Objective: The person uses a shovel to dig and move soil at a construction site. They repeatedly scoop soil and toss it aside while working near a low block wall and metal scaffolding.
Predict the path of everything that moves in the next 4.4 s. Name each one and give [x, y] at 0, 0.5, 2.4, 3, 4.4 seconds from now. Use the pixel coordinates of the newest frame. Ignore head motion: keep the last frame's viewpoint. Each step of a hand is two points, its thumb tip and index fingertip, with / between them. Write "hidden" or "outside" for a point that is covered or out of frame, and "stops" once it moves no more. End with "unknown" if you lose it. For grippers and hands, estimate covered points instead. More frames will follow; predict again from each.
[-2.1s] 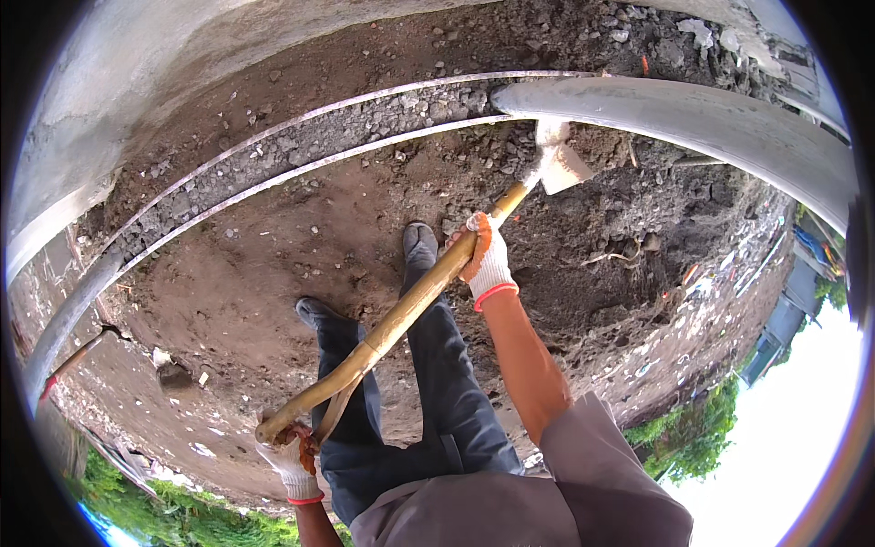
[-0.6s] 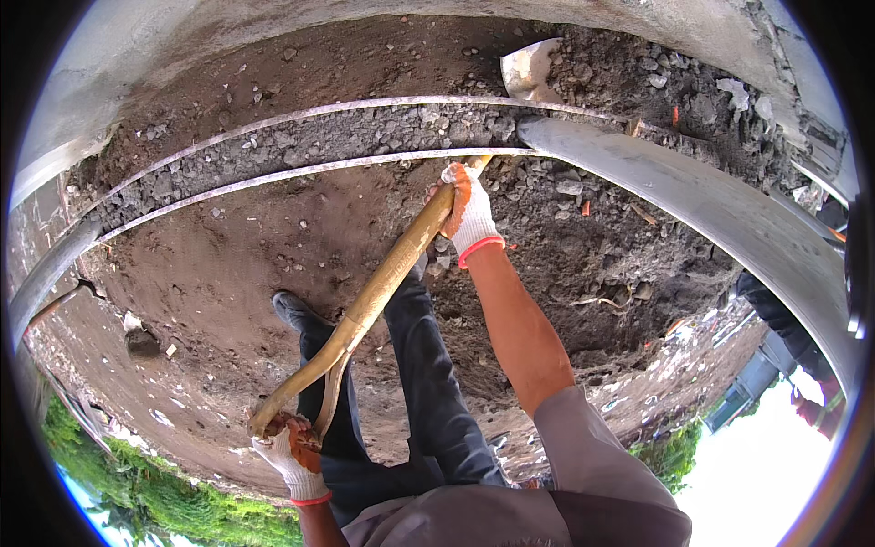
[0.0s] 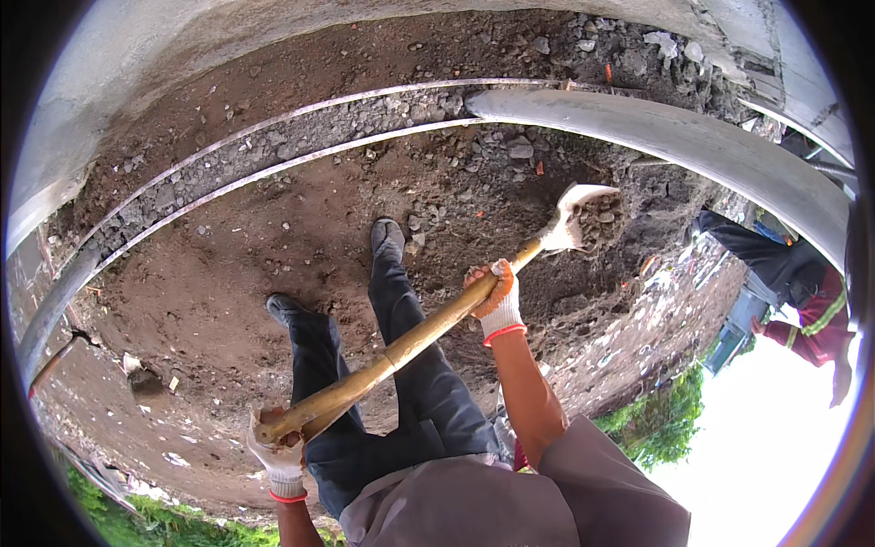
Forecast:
wooden-handled shovel: [444, 319] [398, 316] [381, 301] [345, 215] [454, 358]
left hand: [294, 423]/[272, 410] [270, 493]/[265, 488] [271, 500]/[278, 500] [280, 413]/[275, 412] [306, 444]/[285, 433]
right hand: [502, 257]/[490, 270] [378, 316]/[384, 323] [360, 311]/[372, 311] [363, 165]/[354, 170] [507, 314]/[499, 321]

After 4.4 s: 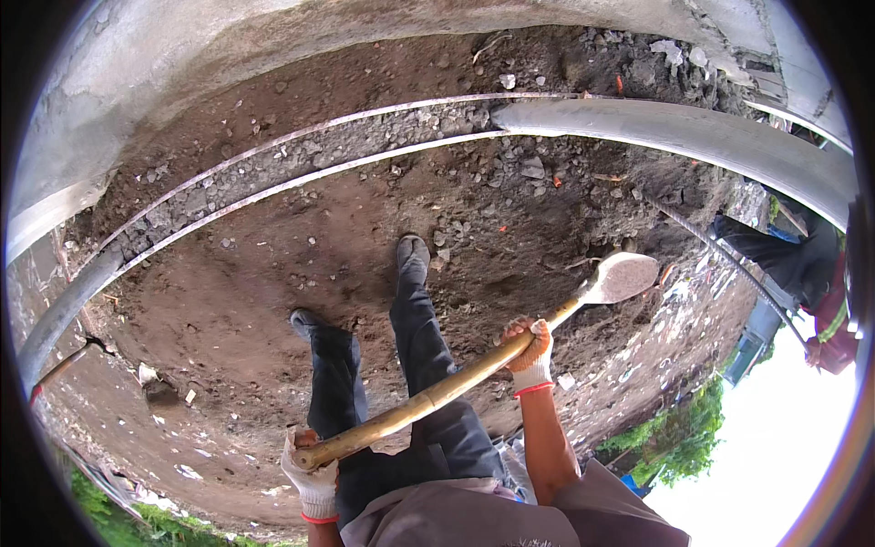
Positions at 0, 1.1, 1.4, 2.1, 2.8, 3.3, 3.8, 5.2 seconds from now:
wooden-handled shovel: [485, 366] [438, 261] [465, 316] [400, 321] [422, 241] [529, 340] [437, 319] [411, 236]
left hand: [332, 455]/[311, 443] [324, 425]/[307, 421] [332, 442]/[314, 431] [315, 517]/[303, 515] [341, 447]/[328, 448] [415, 445]/[396, 425] [304, 508]/[310, 504] [311, 398]/[304, 395]
right hand: [535, 323]/[527, 330] [464, 199]/[459, 210] [514, 253]/[506, 263] [386, 324]/[392, 329] [434, 183]/[433, 190] [583, 273]/[574, 282] [421, 323]/[428, 326] [404, 217]/[404, 224]

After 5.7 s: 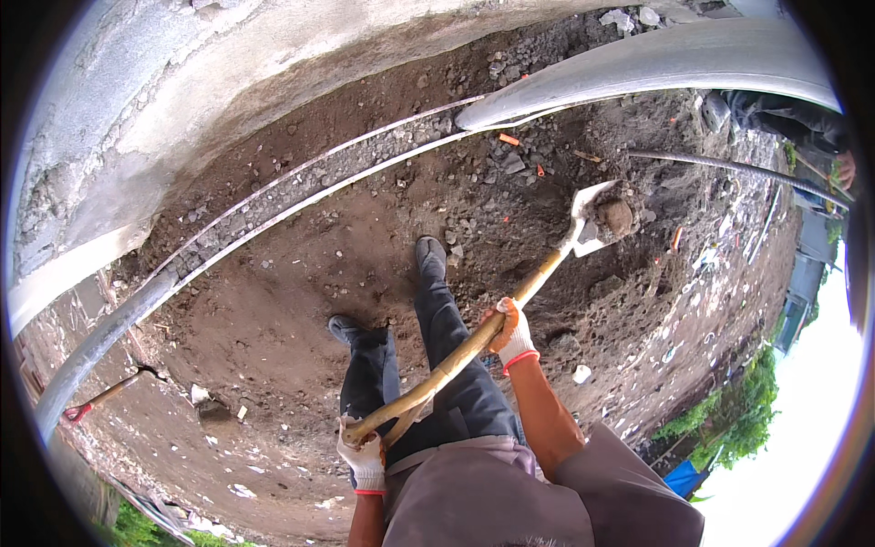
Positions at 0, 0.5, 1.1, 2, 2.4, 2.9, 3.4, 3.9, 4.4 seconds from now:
wooden-handled shovel: [492, 325] [523, 339] [404, 237] [424, 243] [441, 240] [455, 272] [534, 356] [422, 332] [379, 252]
left hand: [371, 429]/[360, 423] [400, 427]/[387, 418] [370, 411]/[360, 410] [362, 403]/[362, 405] [386, 371]/[371, 373] [363, 403]/[371, 402] [430, 428]/[417, 410] [354, 491]/[348, 490] [365, 423]/[359, 425]
right hand: [503, 299]/[501, 306] [556, 312]/[553, 314] [392, 226]/[397, 231] [417, 231]/[424, 235] [446, 202]/[450, 208] [459, 239]/[464, 243] [587, 313]/[579, 315] [404, 341]/[408, 347] [368, 239]/[371, 246]

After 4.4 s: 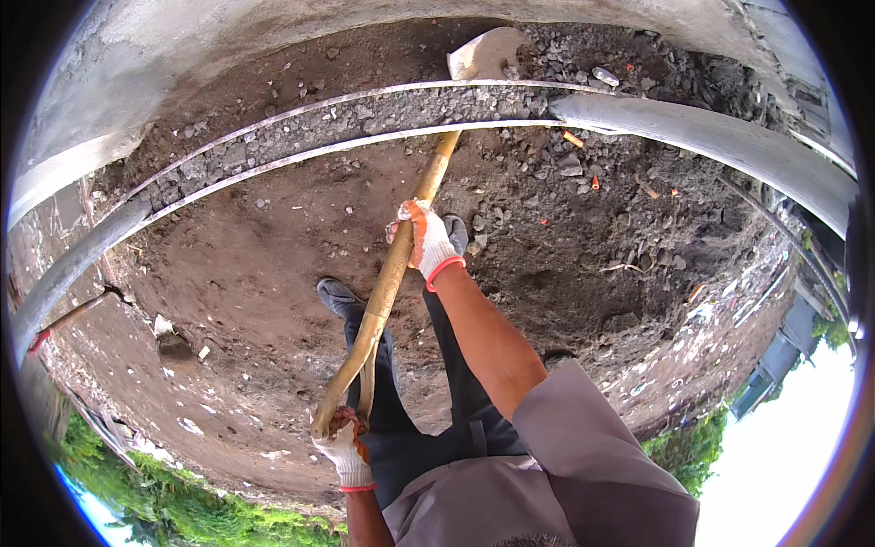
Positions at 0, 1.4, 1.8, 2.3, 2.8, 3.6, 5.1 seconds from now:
wooden-handled shovel: [407, 230] [522, 347] [664, 428] [751, 494] [702, 526] outside [724, 466]
left hand: [347, 425]/[339, 425] [357, 494]/[352, 494] [521, 539]/[536, 528] unknown
right hand: [396, 209]/[397, 217] [526, 300]/[519, 308] [682, 380]/[672, 376] [737, 404]/[727, 386] [507, 436]/[494, 427] [396, 475]/[384, 463] [289, 476]/[285, 467]

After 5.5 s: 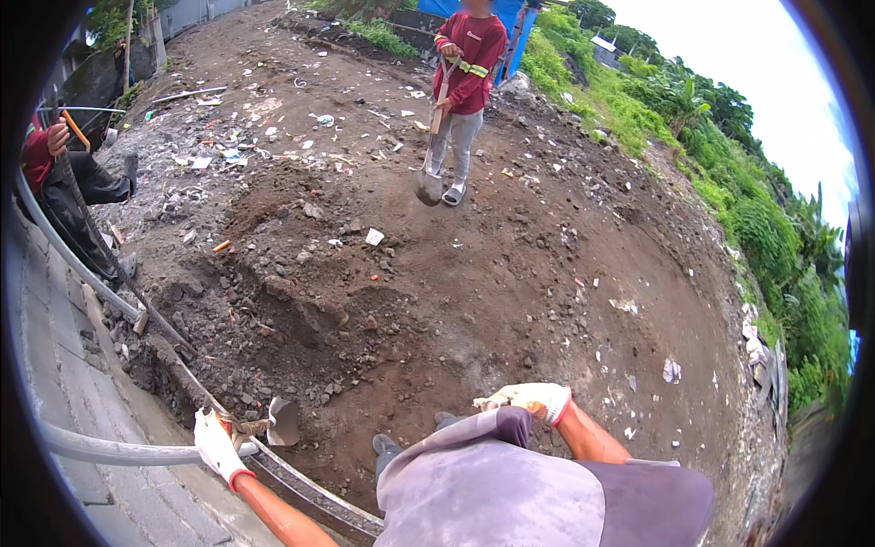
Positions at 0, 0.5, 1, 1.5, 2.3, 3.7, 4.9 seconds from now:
wooden-handled shovel: [246, 427] [290, 435] [300, 448] [292, 444] [269, 449] [285, 456] [274, 450]
left hand: [209, 413]/[202, 410] [272, 455]/[255, 448] [287, 470]/[269, 467] [261, 463]/[242, 460] [241, 452]/[220, 451] [266, 459]/[246, 459] [236, 449]/[230, 456]
right hand: [501, 415]/[489, 414] [507, 393]/[509, 402] [525, 339]/[515, 335] [608, 418]/[596, 417] [545, 390]/[551, 391] [512, 379]/[513, 380] [504, 382]/[507, 382]

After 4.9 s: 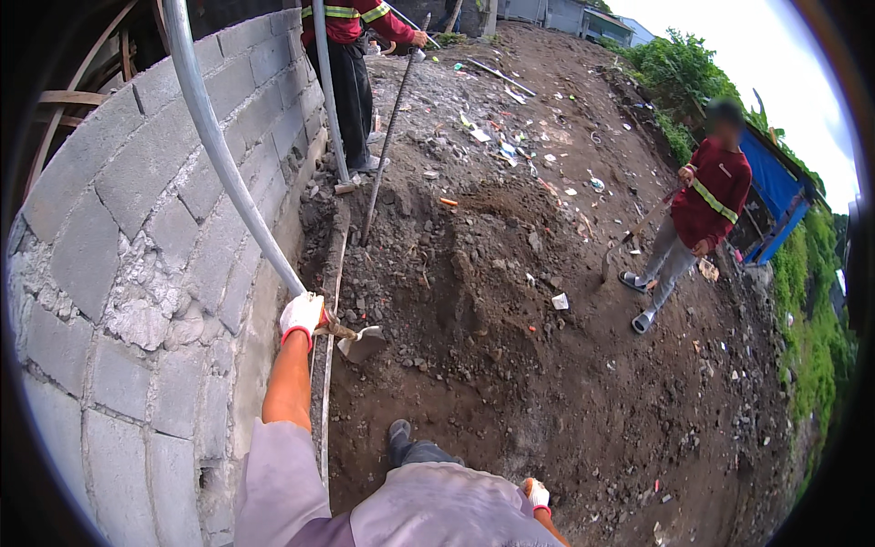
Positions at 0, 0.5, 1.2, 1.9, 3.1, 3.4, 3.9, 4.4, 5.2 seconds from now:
left hand: [320, 299]/[310, 299] [323, 299]/[317, 302] [320, 297]/[305, 287] [324, 297]/[308, 285] [324, 304]/[310, 289] [321, 300]/[308, 285] [322, 308]/[311, 295] [318, 311]/[307, 295] [314, 268]/[311, 269]
right hand: [523, 484]/[524, 487] [519, 484]/[520, 488] [521, 486]/[525, 490] [518, 494]/[519, 495] [508, 498]/[507, 499] [507, 497]/[508, 499] [516, 481]/[514, 485] [503, 492]/[504, 493] [532, 498]/[519, 500]

